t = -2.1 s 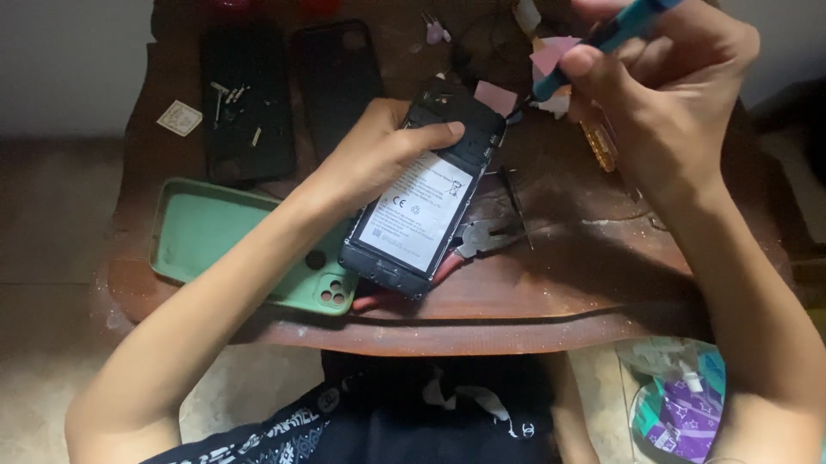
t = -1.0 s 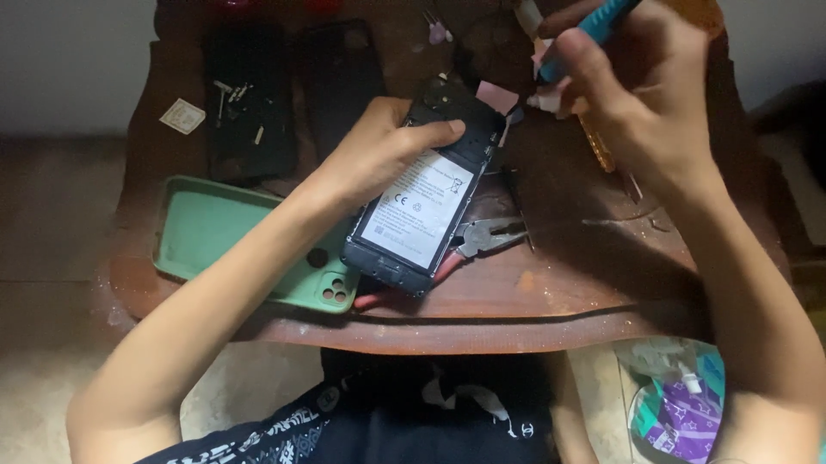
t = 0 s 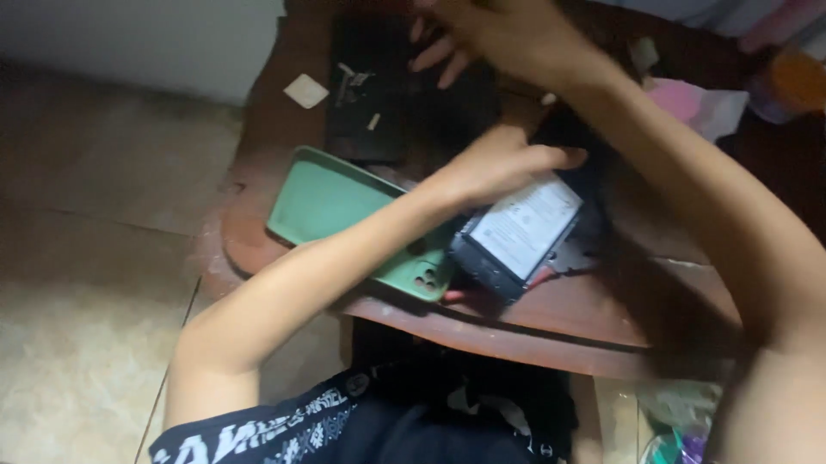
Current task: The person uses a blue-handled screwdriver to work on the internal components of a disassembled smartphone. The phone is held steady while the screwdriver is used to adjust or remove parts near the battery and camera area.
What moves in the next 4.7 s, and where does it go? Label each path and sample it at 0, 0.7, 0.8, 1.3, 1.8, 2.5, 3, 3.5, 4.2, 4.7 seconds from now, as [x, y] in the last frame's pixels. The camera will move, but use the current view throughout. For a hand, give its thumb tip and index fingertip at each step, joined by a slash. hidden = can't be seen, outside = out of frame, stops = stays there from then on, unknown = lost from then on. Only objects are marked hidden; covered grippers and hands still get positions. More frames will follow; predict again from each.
blue-handled screwdriver: hidden hidden hidden [798, 112] [783, 135] [788, 134] [781, 141] [771, 148] [755, 137] [760, 133]
opened smartphone with exposed battery: [532, 210] [537, 201] [535, 199] [536, 192] [540, 192] [541, 192] [540, 193] [540, 195] [542, 201] [543, 201]
left hand: [580, 152]/[572, 105] [579, 145]/[579, 104] [580, 143]/[593, 124] [583, 136]/[562, 144] [589, 140]/[562, 155] [589, 138]/[556, 154] [590, 141]/[562, 157] [590, 147]/[556, 161] [591, 174]/[570, 171] [593, 175]/[574, 173]
right hand: outside/[419, 21] outside outside [724, 127]/[745, 107] [690, 161]/[727, 130] [691, 161]/[732, 131] [683, 161]/[735, 119] [701, 165]/[720, 152] [731, 155]/[745, 110] [728, 154]/[760, 93]

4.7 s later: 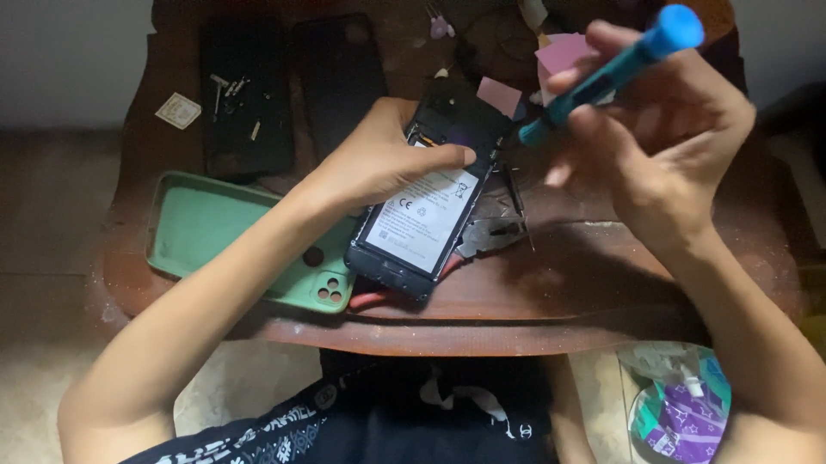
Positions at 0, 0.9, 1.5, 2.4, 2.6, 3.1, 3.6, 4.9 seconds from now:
blue-handled screwdriver: [600, 85] [601, 117] [587, 103] [632, 22] outside outside outside [589, 31]
opened smartphone with exposed battery: [429, 191] [429, 193] [429, 194] [430, 195] [432, 196] [439, 202] [426, 201] [430, 214]
left hand: [472, 155]/[455, 155] [470, 159]/[456, 153] [470, 158]/[452, 159] [466, 153]/[454, 148] [462, 153]/[450, 142] [456, 159]/[450, 111] [459, 161]/[450, 155] [477, 187]/[449, 179]
right hand: [574, 113]/[592, 42] [554, 143]/[576, 83] [552, 130]/[557, 78] [550, 66]/[526, 81] outside [188, 8]/[216, 33] outside [528, 56]/[521, 44]

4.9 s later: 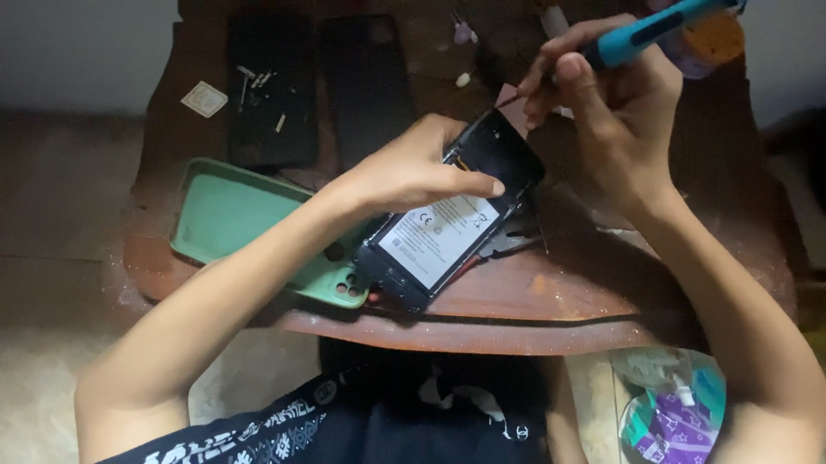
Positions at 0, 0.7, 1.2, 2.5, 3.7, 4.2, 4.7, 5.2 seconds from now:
blue-handled screwdriver: [622, 45] [599, 49] [593, 47] [591, 48] [581, 44] [577, 40] [598, 29] outside
left hand: [498, 188]/[471, 178] [499, 199]/[476, 190] [498, 197]/[469, 189] [498, 198]/[472, 190] [497, 198]/[473, 191] [497, 198]/[469, 190] [492, 192]/[468, 188] [488, 195]/[490, 126]
right hand: [564, 65]/[554, 53] [538, 87]/[565, 25] [533, 87]/[561, 46] [553, 70]/[569, 40] [561, 68]/[584, 17] [524, 83]/[521, 62] [543, 71]/[531, 63] outside/[284, 13]

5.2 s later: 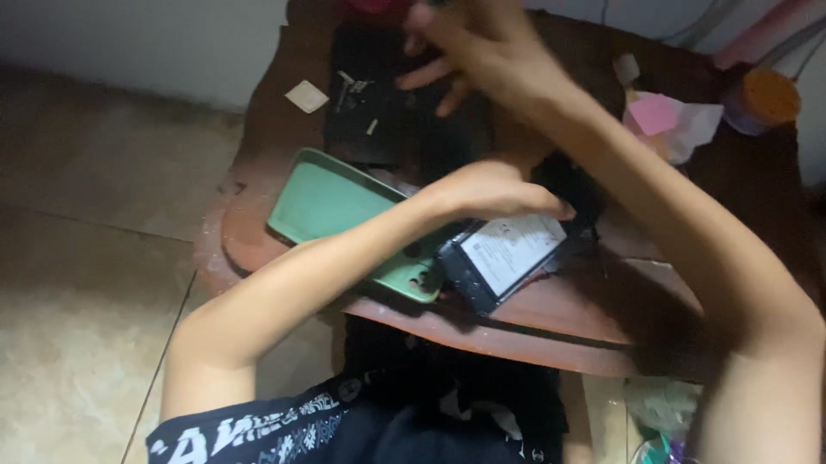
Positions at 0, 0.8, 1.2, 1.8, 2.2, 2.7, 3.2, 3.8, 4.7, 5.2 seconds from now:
blue-handled screwdriver: [432, 5] [647, 33] [734, 84] [701, 107] [685, 127] [671, 144] [650, 134] [658, 128] [680, 119] [685, 125]
left hand: [569, 213]/[567, 152] [573, 212]/[560, 197] [573, 212]/[548, 202] [575, 215]/[552, 201] [575, 215]/[557, 206] [577, 214]/[559, 208] [579, 215]/[549, 205] [576, 219]/[555, 210] [575, 217]/[555, 207] [573, 213]/[558, 204]
right hand: [419, 19]/[416, 31] [603, 56]/[612, 35] [673, 110]/[662, 82] [638, 132]/[634, 95] [610, 149]/[645, 93] [596, 169]/[650, 130] [625, 157]/[637, 109] [626, 154]/[647, 99] [637, 147]/[651, 92] [634, 141]/[651, 109]

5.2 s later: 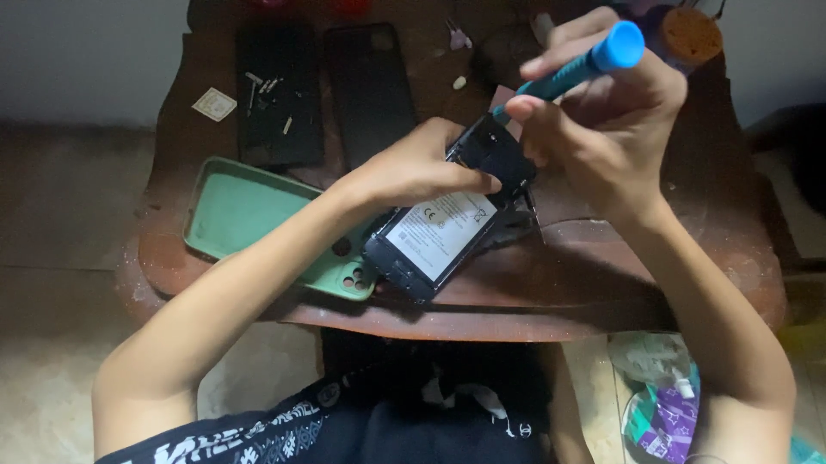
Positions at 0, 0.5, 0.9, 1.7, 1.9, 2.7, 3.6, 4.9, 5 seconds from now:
blue-handled screwdriver: [563, 79] [561, 73] [554, 67] [558, 77] [561, 57] [568, 66] [230, 22] [579, 24] [575, 35]
opened smartphone with exposed battery: [450, 208] [451, 207] [450, 208] [452, 208] [454, 208] [459, 203] [465, 214] [463, 184] [466, 180]
left hand: [493, 186]/[480, 179] [494, 185]/[479, 179] [494, 185]/[475, 180] [494, 185]/[482, 177] [496, 182]/[487, 173] [494, 169]/[478, 166] [499, 170]/[503, 128] [500, 142]/[492, 131] [502, 143]/[487, 137]
right hand: [516, 103]/[530, 67] [518, 100]/[519, 58] [518, 108]/[524, 28] [518, 113]/[518, 71] [534, 91]/[535, 25] [501, 111]/[500, 96] [219, 53]/[230, 49] [550, 40]/[559, 27] [542, 52]/[553, 34]

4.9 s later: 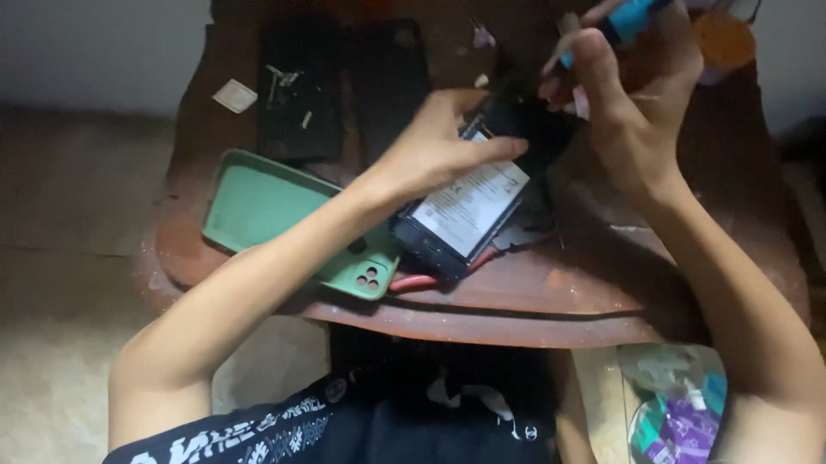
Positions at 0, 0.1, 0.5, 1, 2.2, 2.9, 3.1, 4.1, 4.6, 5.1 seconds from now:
blue-handled screwdriver: [613, 28] [608, 40] [595, 48] [599, 60] [568, 71] [576, 81] [561, 68] [566, 68] [559, 62] [554, 60]
opened smartphone with exposed battery: [483, 187] [486, 184] [481, 187] [481, 192] [479, 202] stops
left hand: [523, 146]/[514, 134] [525, 147]/[509, 141] [523, 151]/[518, 135] [523, 155]/[520, 139] [524, 164]/[521, 154] [525, 172]/[528, 156] [527, 173]/[525, 157] [525, 173]/[529, 151] stops
right hand: [582, 44]/[592, 31] [573, 56]/[586, 38] [553, 74]/[568, 49] [528, 95]/[551, 69] [555, 95]/[552, 37] [532, 111]/[557, 74] [552, 99]/[543, 47] [538, 103]/[543, 47] [508, 106]/[519, 67] [497, 111]/[505, 98]

